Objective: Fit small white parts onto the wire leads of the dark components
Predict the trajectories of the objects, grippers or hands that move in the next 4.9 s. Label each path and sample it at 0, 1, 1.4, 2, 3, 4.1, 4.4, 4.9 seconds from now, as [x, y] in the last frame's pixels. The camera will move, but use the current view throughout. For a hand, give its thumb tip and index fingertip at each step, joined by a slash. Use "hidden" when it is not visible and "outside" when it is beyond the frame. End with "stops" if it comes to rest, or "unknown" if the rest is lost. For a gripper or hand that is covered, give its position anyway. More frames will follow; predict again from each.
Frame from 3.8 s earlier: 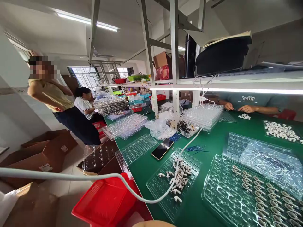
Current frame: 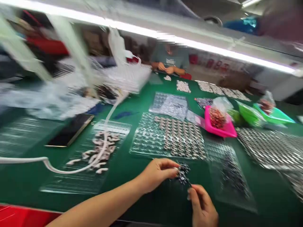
white earbud shell: [176, 170] [178, 174] [178, 174] [180, 178] [181, 185] [184, 188] [185, 190] [185, 191]
dark component with wire leads: [189, 184] [187, 187] [186, 187] [184, 185] [184, 188] [186, 189] [187, 191] hidden
left hand: [180, 173]/[180, 169] [182, 177]/[182, 175] [181, 177]/[181, 174] [179, 181]/[183, 177] [180, 185]/[185, 183] [183, 192]/[188, 188] [183, 192]/[191, 190] [184, 193]/[190, 191]
right hand: [192, 190]/[191, 188] [190, 193]/[187, 192] [189, 193]/[186, 192] [188, 191]/[185, 193] [186, 191]/[183, 195] [186, 195]/[185, 191] [185, 196]/[186, 191] [185, 197]/[187, 193]

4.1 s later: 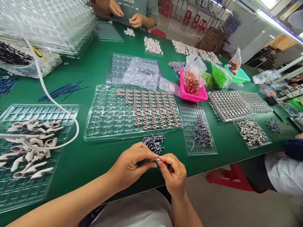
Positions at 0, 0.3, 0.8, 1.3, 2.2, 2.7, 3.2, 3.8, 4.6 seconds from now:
left hand: [155, 163]/[159, 159] [155, 164]/[161, 161] [156, 165]/[161, 162] [156, 166]/[160, 154] [154, 161]/[155, 157] [151, 163]/[151, 164] outside/[2, 135] [138, 122]/[136, 122] [136, 122]/[137, 124]
right hand: [160, 164]/[158, 161] [159, 165]/[158, 162] [159, 166]/[159, 164] [163, 161]/[162, 164] [164, 159]/[165, 166] [162, 162]/[162, 166] [161, 164]/[159, 160] [162, 162]/[158, 164] [171, 160]/[167, 159]

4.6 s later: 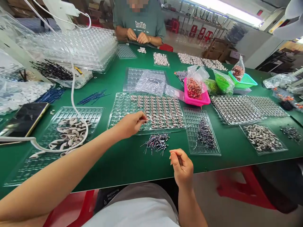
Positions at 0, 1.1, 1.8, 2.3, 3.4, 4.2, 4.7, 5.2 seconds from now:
white earbud shell: [145, 119] hidden hidden hidden hidden [156, 150] stops
dark component with wire leads: hidden hidden [159, 153] [158, 152] [163, 151] stops
left hand: [145, 121]/[146, 122] [158, 146]/[157, 149] [156, 151]/[153, 155] [158, 151]/[154, 155] [157, 149]/[154, 153] [159, 153]/[160, 150] stops
right hand: [173, 154]/[170, 153] [164, 155]/[159, 152] [160, 158]/[160, 153] [162, 157]/[160, 154] [170, 154]/[167, 154] stops

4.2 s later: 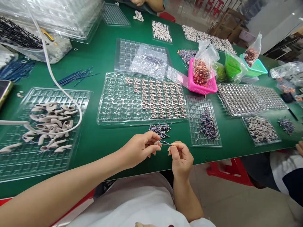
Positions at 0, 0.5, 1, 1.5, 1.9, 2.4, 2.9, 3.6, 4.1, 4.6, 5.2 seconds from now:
white earbud shell: [157, 143] [156, 144] [156, 144] [157, 143] [157, 143] [157, 143] [159, 142] [161, 144] [161, 145] stops
right hand: [173, 147]/[171, 148] [173, 146]/[170, 148] [172, 146]/[170, 148] [172, 146]/[170, 148] [172, 146]/[170, 148] [171, 147]/[169, 149] [168, 148]/[167, 149] [166, 148]/[164, 148] [166, 149]/[164, 147] stops

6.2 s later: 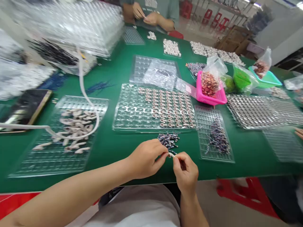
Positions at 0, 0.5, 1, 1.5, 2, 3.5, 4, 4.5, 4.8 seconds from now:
white earbud shell: [171, 154] [103, 118] hidden hidden hidden hidden hidden hidden hidden
left hand: [167, 154]/[168, 157] [99, 120]/[102, 122] [148, 118]/[147, 117] [157, 114]/[155, 117] [169, 140]/[170, 134] [173, 158]/[169, 160] unknown
right hand: [176, 159]/[175, 162] [176, 158]/[173, 158] [176, 159]/[172, 162] [179, 159]/[174, 160] [181, 149]/[178, 145] [177, 161]/[177, 158] [175, 159]/[175, 157] [178, 160]/[177, 157] [179, 161]/[178, 159]

